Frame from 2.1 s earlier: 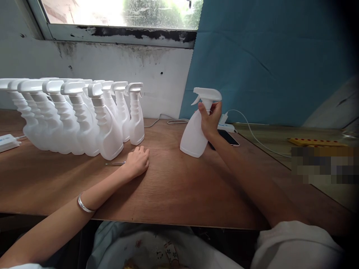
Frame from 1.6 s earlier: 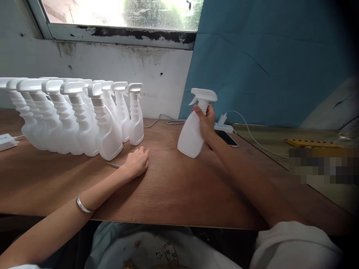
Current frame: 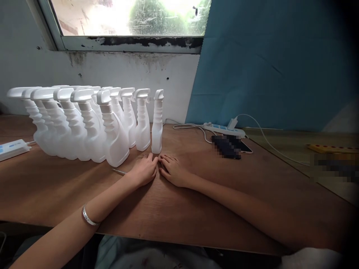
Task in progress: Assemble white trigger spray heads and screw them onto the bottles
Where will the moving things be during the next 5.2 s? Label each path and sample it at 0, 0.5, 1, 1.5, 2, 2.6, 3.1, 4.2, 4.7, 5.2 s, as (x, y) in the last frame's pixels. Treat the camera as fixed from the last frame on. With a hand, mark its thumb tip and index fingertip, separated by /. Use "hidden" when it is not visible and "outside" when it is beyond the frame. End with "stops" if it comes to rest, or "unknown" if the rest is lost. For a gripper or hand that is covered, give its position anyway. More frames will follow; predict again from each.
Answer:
white plastic bottle body: (157, 131) (157, 131) (157, 131) (156, 132) (159, 137) (169, 147) (170, 149) (174, 152) stops
white trigger spray head: (159, 96) (159, 96) (159, 96) (159, 96) (162, 98) (176, 104) (175, 105) (175, 103) (173, 101) (176, 103)
left hand: (156, 166)/(155, 163) (156, 166)/(155, 164) (155, 166)/(155, 164) (159, 161)/(155, 143) (163, 157)/(159, 147) (166, 167)/(166, 157) (167, 169)/(167, 158) (171, 170)/(172, 162) (173, 167)/(169, 159) (174, 172)/(170, 160)
right hand: (161, 169)/(157, 160) (160, 169)/(157, 161) (161, 166)/(159, 152) (155, 154)/(166, 135) unknown

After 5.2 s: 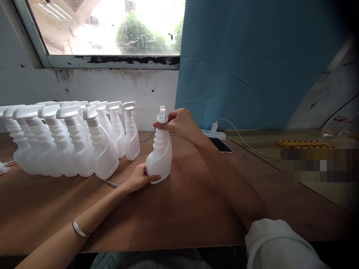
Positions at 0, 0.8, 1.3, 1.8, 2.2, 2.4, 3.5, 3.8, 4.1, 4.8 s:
white trigger spray head: (159, 115) (164, 118) (166, 119) (165, 119) (166, 120) (165, 120) (167, 117) (167, 119) (169, 119) (170, 118)
left hand: (162, 178)/(159, 167) (163, 184)/(164, 172) stops

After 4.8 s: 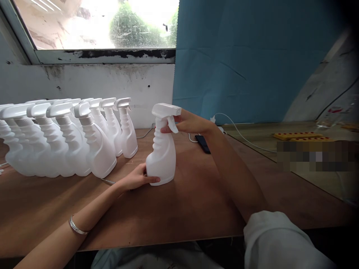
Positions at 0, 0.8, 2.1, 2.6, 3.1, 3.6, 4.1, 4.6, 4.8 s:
white plastic bottle body: (162, 158) (162, 158) (162, 157) (162, 159) (161, 160) (159, 147) (150, 120) (142, 130) (144, 131)
white trigger spray head: (165, 113) (166, 113) (312, 42) (158, 120) (154, 127) (164, 112) (153, 120) (149, 140) (149, 140)
thin translucent dip tube: hidden hidden (226, 115) (236, 126) (229, 122) hidden hidden hidden hidden
left hand: (160, 180)/(161, 168) (161, 181)/(162, 168) (160, 181)/(162, 169) (161, 181)/(163, 168) (161, 182)/(163, 169) (156, 173)/(155, 158) (153, 179)/(156, 170) stops
right hand: (162, 134)/(160, 131) (161, 135)/(159, 132) (233, 57)/(214, 86) (161, 130)/(168, 129) (161, 135)/(171, 134) (168, 120)/(168, 117) (160, 116)/(157, 116) (151, 137)/(152, 134) (153, 137)/(152, 136)

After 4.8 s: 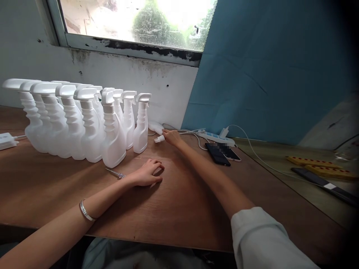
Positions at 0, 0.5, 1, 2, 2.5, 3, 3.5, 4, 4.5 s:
white trigger spray head: (159, 138) (164, 159) (160, 170) (161, 173) (161, 174) (159, 175) (160, 174) (161, 175) (167, 181)
thin translucent dip tube: hidden (196, 155) (203, 179) (198, 172) (197, 173) (198, 172) (174, 155) (168, 152) (157, 162)
left hand: (162, 178)/(165, 170) (163, 168)/(160, 163) (165, 179)/(164, 171) (165, 183)/(169, 175) (165, 183)/(169, 176) (161, 184)/(167, 178) (163, 184)/(168, 179) (163, 184)/(167, 179) (170, 193)/(175, 183)
right hand: (163, 136)/(163, 136) (172, 155)/(168, 155) (168, 176)/(164, 170) (168, 176)/(171, 181) (169, 177)/(171, 182) (172, 177)/(165, 173) (175, 167)/(172, 167) (193, 149)/(191, 154) (179, 156)/(179, 158)

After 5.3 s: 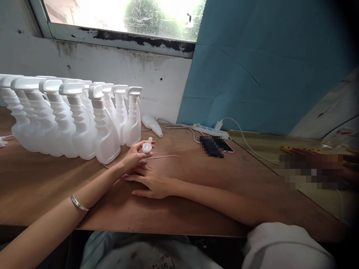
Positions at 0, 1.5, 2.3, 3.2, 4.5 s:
white trigger spray head: (147, 146) (156, 166) (158, 170) (156, 171) (157, 161)
small clear-handled screwdriver: (114, 170) (177, 184) (182, 172) (181, 161) (185, 174)
small white ring gasket: (147, 148) (153, 167) (156, 171) (155, 172) (157, 186)
left hand: (154, 154)/(154, 149) (162, 175)/(157, 174) (161, 175)/(158, 175) (153, 175)/(157, 176) (158, 168)/(163, 162)
right hand: (134, 194)/(125, 179) (173, 187)/(173, 188) (177, 175)/(178, 166) (184, 161)/(185, 158) (178, 159)/(179, 161)

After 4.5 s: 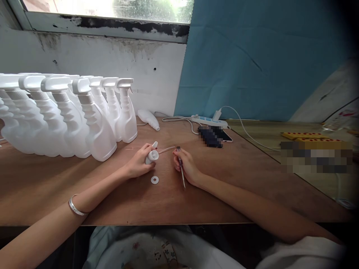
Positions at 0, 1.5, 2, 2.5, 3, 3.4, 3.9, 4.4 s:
white trigger spray head: (152, 155) (181, 154) (184, 154) stops
thin translucent dip tube: (163, 151) (148, 147) (127, 158) (127, 158) (114, 167) (114, 167) hidden hidden
small clear-handled screwdriver: (181, 166) (188, 145) (181, 151) (179, 159) (177, 167) stops
white spray bottle with trigger head: (128, 114) (128, 114) (128, 114) (128, 114) (128, 114) (131, 114) (165, 119) (166, 120)
left hand: (154, 162)/(159, 156) (148, 157)/(146, 156) (135, 152)/(138, 154) (136, 153)/(140, 154) (135, 151)/(139, 151) (137, 152)/(136, 150) (146, 142)/(134, 126) (130, 131)/(137, 132)
right hand: (174, 151)/(175, 154) (179, 151)/(186, 149) (177, 160)/(182, 154) (172, 160)/(172, 159) (125, 106)/(136, 100) (131, 86)/(134, 91) (189, 84)/(188, 92) (183, 74)/(184, 83)

